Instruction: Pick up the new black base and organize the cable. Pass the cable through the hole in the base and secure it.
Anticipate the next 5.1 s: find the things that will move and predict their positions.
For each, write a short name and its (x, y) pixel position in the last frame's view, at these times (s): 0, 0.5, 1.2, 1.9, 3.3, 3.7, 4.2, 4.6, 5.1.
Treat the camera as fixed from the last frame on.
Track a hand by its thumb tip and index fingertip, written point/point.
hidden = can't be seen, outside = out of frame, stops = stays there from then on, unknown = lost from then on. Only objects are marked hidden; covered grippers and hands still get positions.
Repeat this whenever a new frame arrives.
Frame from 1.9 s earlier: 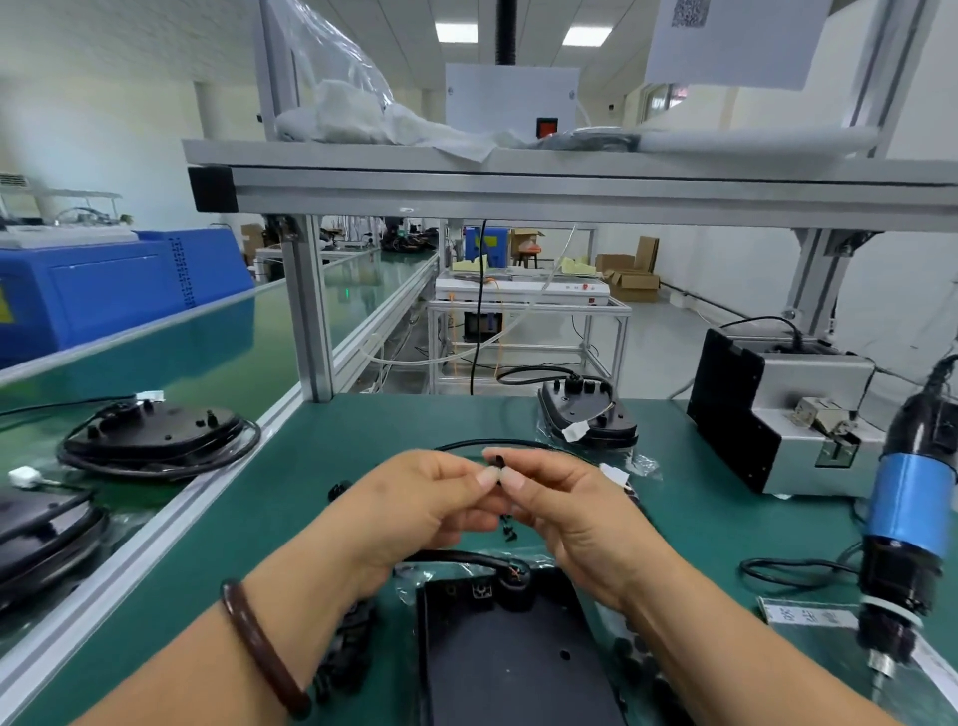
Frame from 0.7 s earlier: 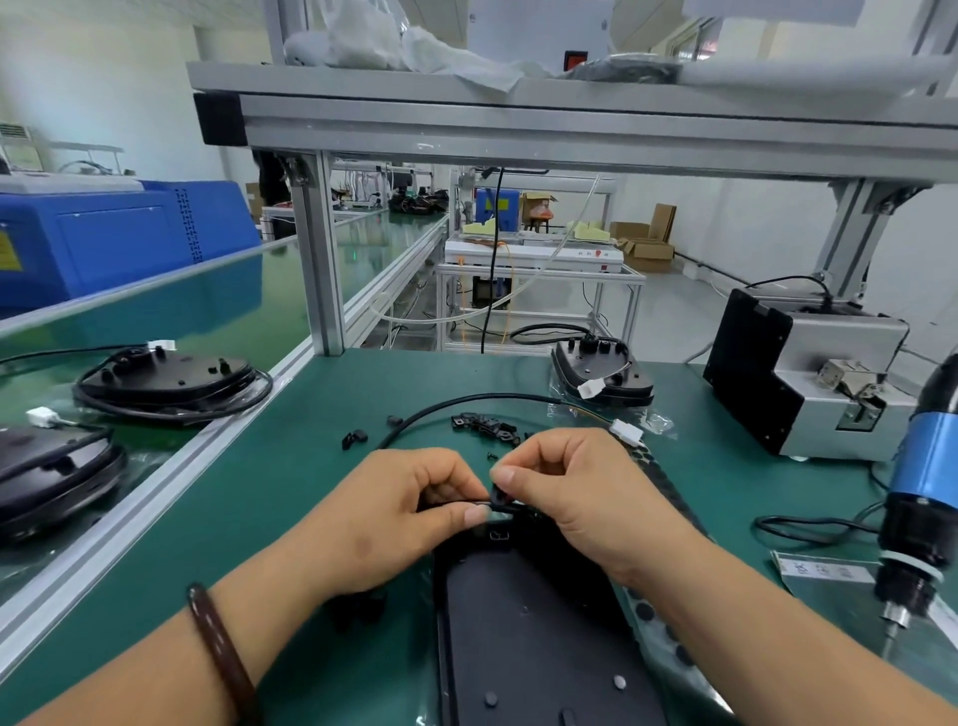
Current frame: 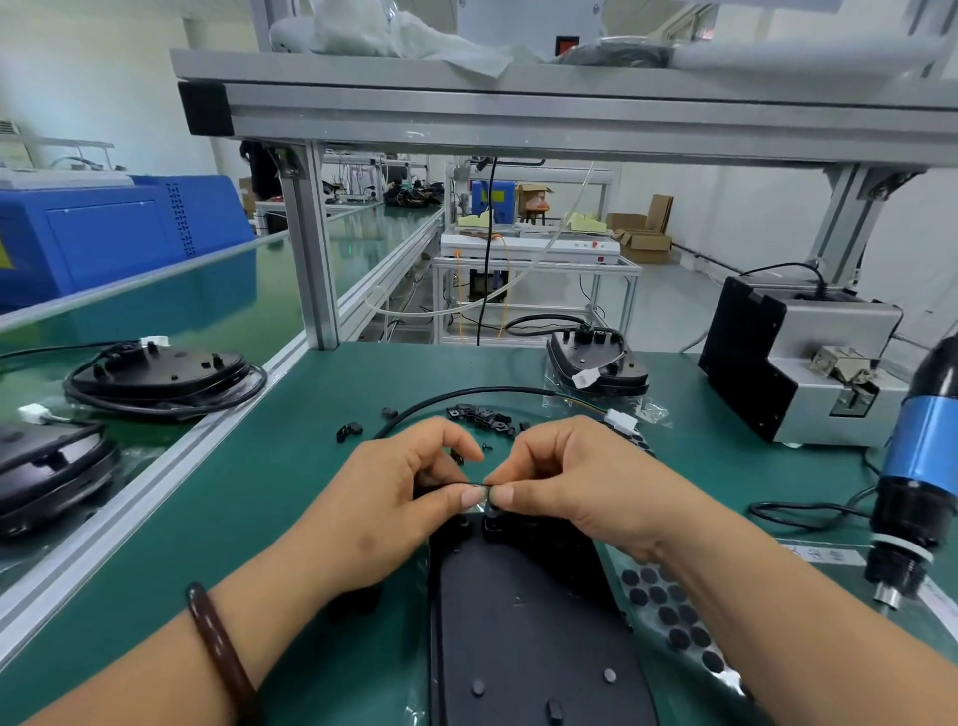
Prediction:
black cable with white connector: (437, 398) (449, 397) (432, 395) (415, 400) (428, 413) (430, 412) (414, 412) (419, 417) (420, 422)
small black cable clamp: (488, 495) (494, 515) (483, 517) (485, 502) (483, 482) (480, 490) (475, 508) (479, 492) (492, 497)
left hand: (482, 493)/(486, 463) (491, 505)/(519, 485) (479, 504)/(504, 493) (488, 487)/(514, 482) (473, 510)/(503, 474) (500, 509)/(486, 490) (474, 506)/(487, 484) (487, 471)/(475, 501) (484, 507)/(487, 500)
right hand: (486, 495)/(492, 497) (659, 358)/(665, 362) (537, 437)/(524, 439) (490, 484)/(496, 484) (476, 508)/(489, 502) (481, 498)/(488, 493) (482, 507)/(479, 514) (485, 501)/(482, 499) (491, 488)/(485, 492)

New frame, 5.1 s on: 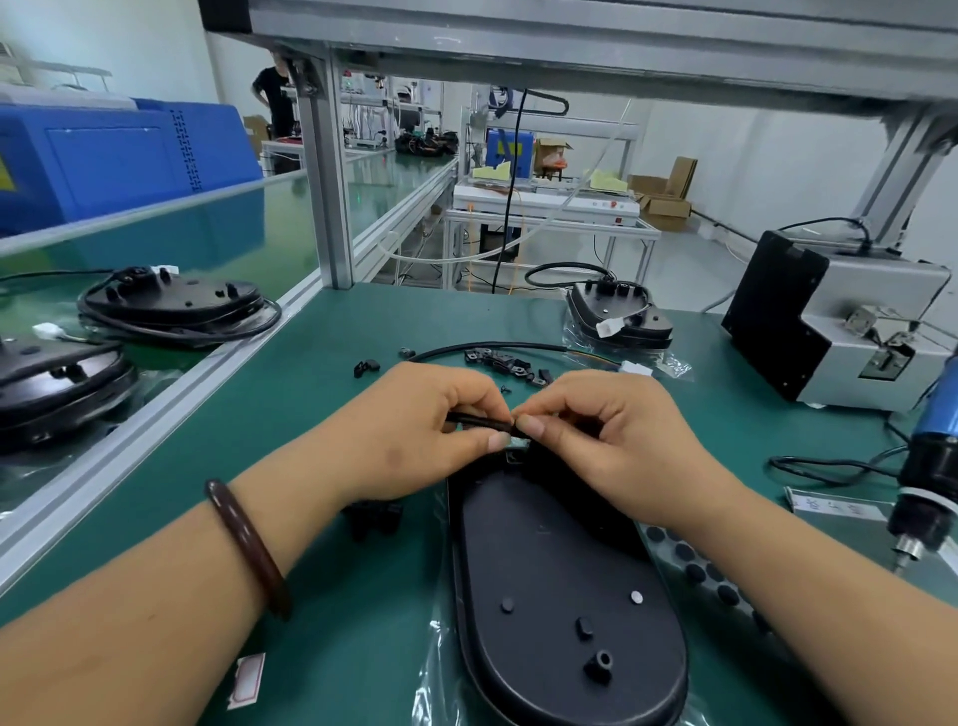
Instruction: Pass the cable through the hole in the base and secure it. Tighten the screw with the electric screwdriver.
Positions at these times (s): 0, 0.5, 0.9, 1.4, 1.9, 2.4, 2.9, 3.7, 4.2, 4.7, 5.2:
black cable with white connector: (449, 349) (458, 348) (447, 342) (433, 353) (410, 352) (405, 350) (424, 342) (393, 351) (383, 352) stops
blue and black electric screwdriver: (942, 412) (942, 412) (942, 412) (942, 412) (942, 412) (942, 412) (942, 412) outside (665, 200) (646, 204) (595, 195)
left hand: (509, 439)/(513, 433) (521, 421)/(516, 420) (496, 437)/(513, 427) (494, 435)/(511, 431) (541, 463)/(543, 421) (543, 465)/(530, 428) (547, 465)/(541, 421) (536, 467)/(526, 426) stops
right hand: (518, 420)/(512, 424) (527, 412)/(527, 420) (515, 436)/(516, 442) (519, 455)/(527, 465) (551, 458)/(536, 465) (568, 397)/(524, 371) outside outside (569, 164)/(598, 166) (552, 170)/(580, 174) (494, 187)/(524, 161)

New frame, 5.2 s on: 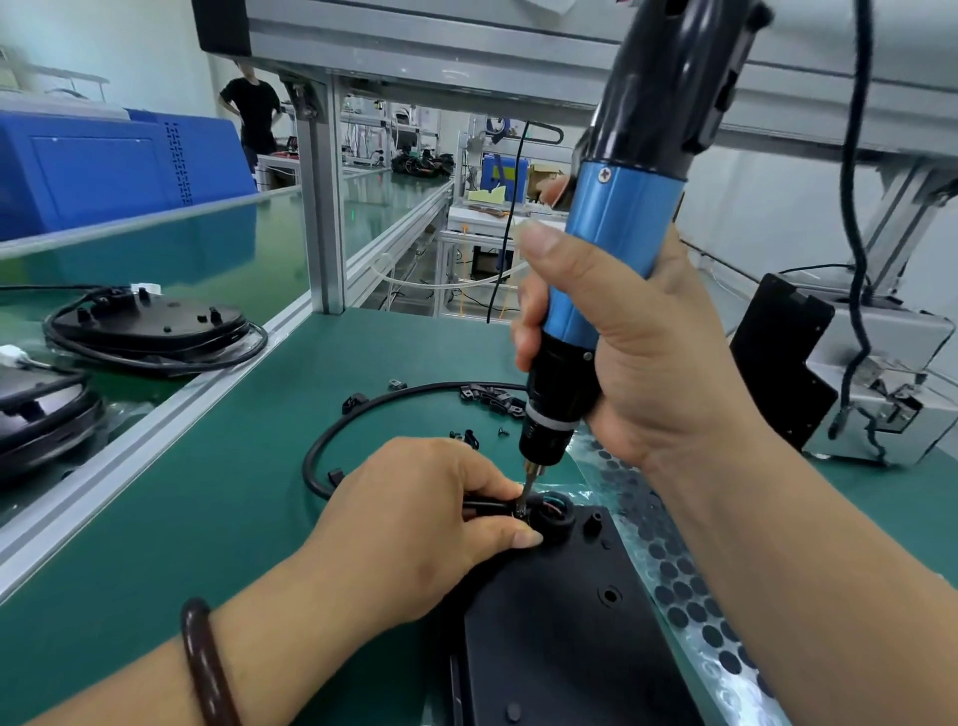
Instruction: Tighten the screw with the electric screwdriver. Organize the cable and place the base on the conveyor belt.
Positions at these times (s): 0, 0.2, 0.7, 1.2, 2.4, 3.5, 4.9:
black cable with white connector: (377, 400) (380, 401) (380, 400) (379, 400) (384, 402) (396, 401) (441, 383)
blue and black electric screwdriver: (614, 247) (615, 248) (624, 257) (619, 256) (621, 266) (952, 356) outside
left hand: (547, 541)/(523, 489) (550, 544)/(533, 471) (550, 547)/(537, 471) (552, 545)/(538, 466) (529, 537)/(518, 498) (544, 539)/(548, 483) (529, 476)/(533, 445)
right hand: (510, 241)/(541, 212) (516, 241)/(541, 214) (523, 252)/(537, 208) (519, 257)/(546, 233) (508, 273)/(537, 237) (928, 297)/(868, 333) (858, 362)/(905, 338)

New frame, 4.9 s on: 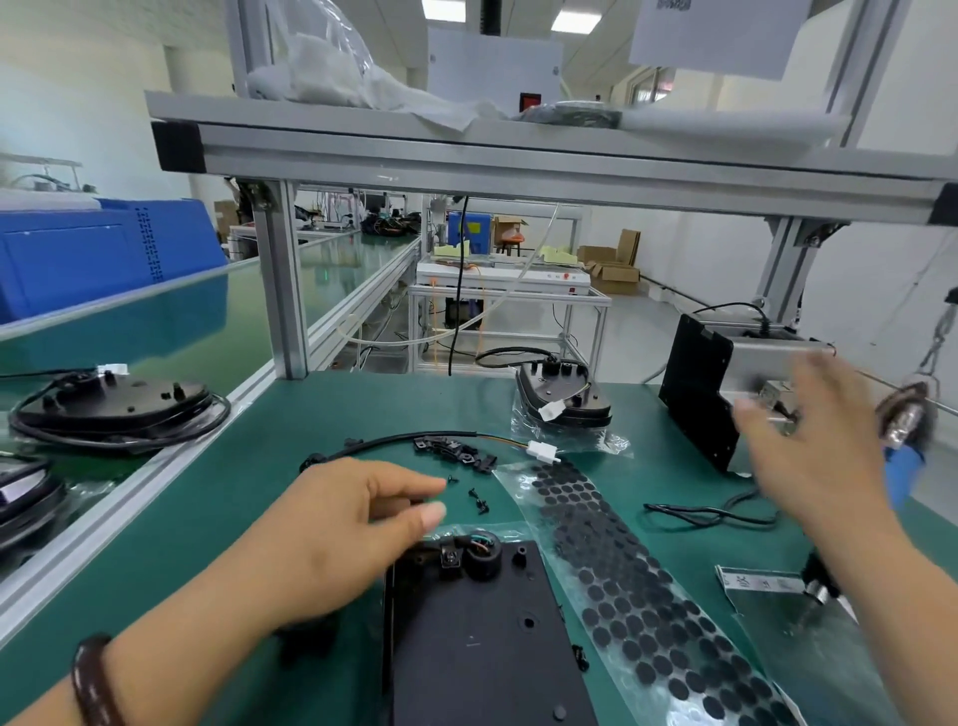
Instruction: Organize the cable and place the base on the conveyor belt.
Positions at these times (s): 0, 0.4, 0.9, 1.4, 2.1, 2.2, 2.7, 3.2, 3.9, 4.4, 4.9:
clear sheet of black round stickers: (621, 584) (621, 584) (602, 582) (603, 596) (608, 593) (607, 586) (610, 590) (616, 580) (622, 582) (627, 609) (627, 609)
left hand: (451, 516)/(458, 488) (485, 460)/(480, 464) (530, 468)/(546, 455) (541, 468)/(550, 447) (543, 462)/(549, 439) (524, 452)/(534, 438) (544, 452)/(549, 398) (510, 444)/(532, 415) (513, 460)/(536, 423) (477, 445)/(498, 383) (431, 515)/(480, 493)
right hand: (733, 390)/(774, 367) (566, 485)/(560, 488) (562, 467)/(553, 471) (560, 459)/(550, 470) (574, 459)/(566, 475) (585, 457)/(572, 471) (570, 446)/(557, 458) (567, 429)/(557, 430) (564, 434)/(563, 448) (573, 422)/(578, 445) (542, 542)/(554, 555)

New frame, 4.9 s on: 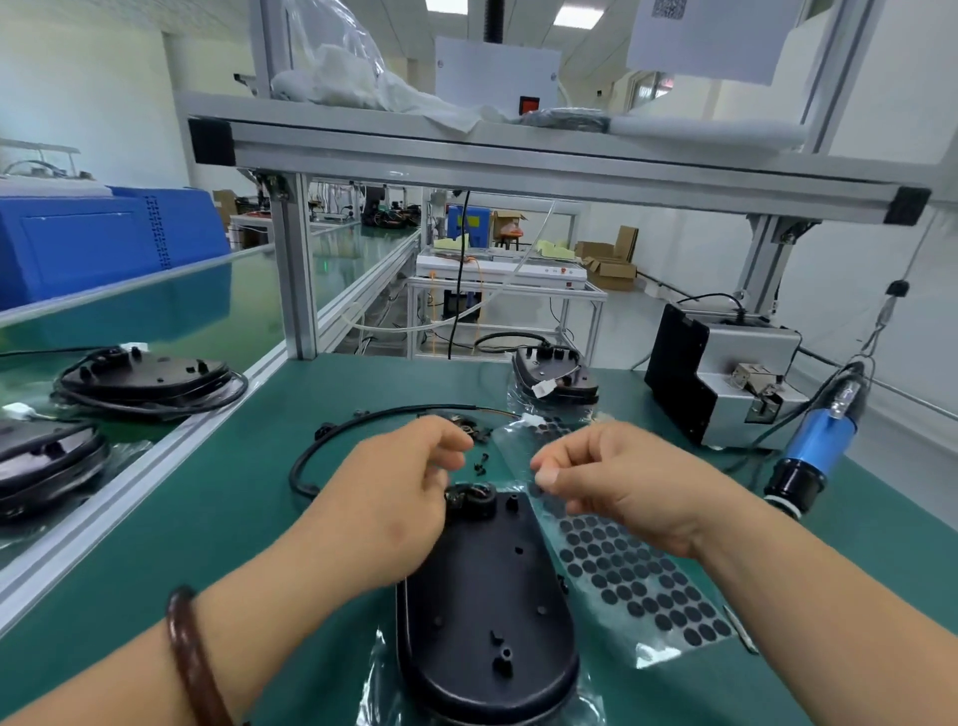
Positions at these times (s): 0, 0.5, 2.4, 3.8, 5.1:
black cable with white connector: (359, 421) (359, 421) (359, 421) hidden (501, 442)
left hand: (438, 462)/(480, 443) (466, 541)/(477, 531) (474, 534)/(476, 520) (467, 446)/(466, 435) (545, 327)/(539, 348)
right hand: (532, 487)/(541, 496) (515, 545)/(523, 557) (573, 494)/(568, 511) (522, 555)/(512, 548) (576, 312)/(546, 324)

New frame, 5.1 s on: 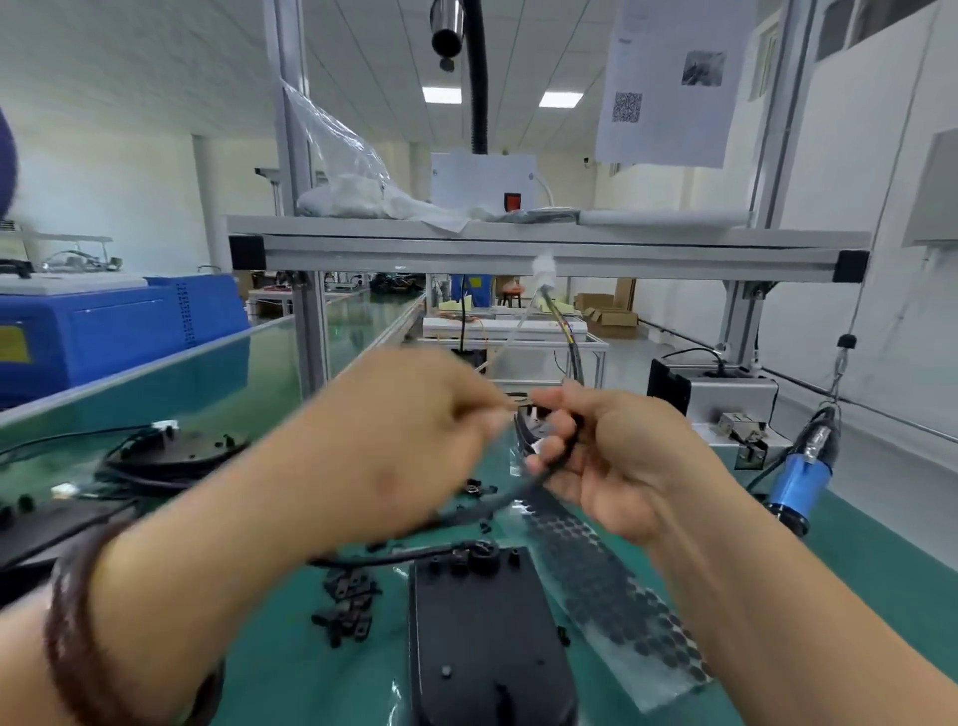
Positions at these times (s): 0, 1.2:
black cable with white connector: (501, 500) (480, 579)
left hand: (516, 408)/(516, 423) (400, 623)/(396, 559)
right hand: (551, 386)/(526, 397) (546, 592)/(533, 572)

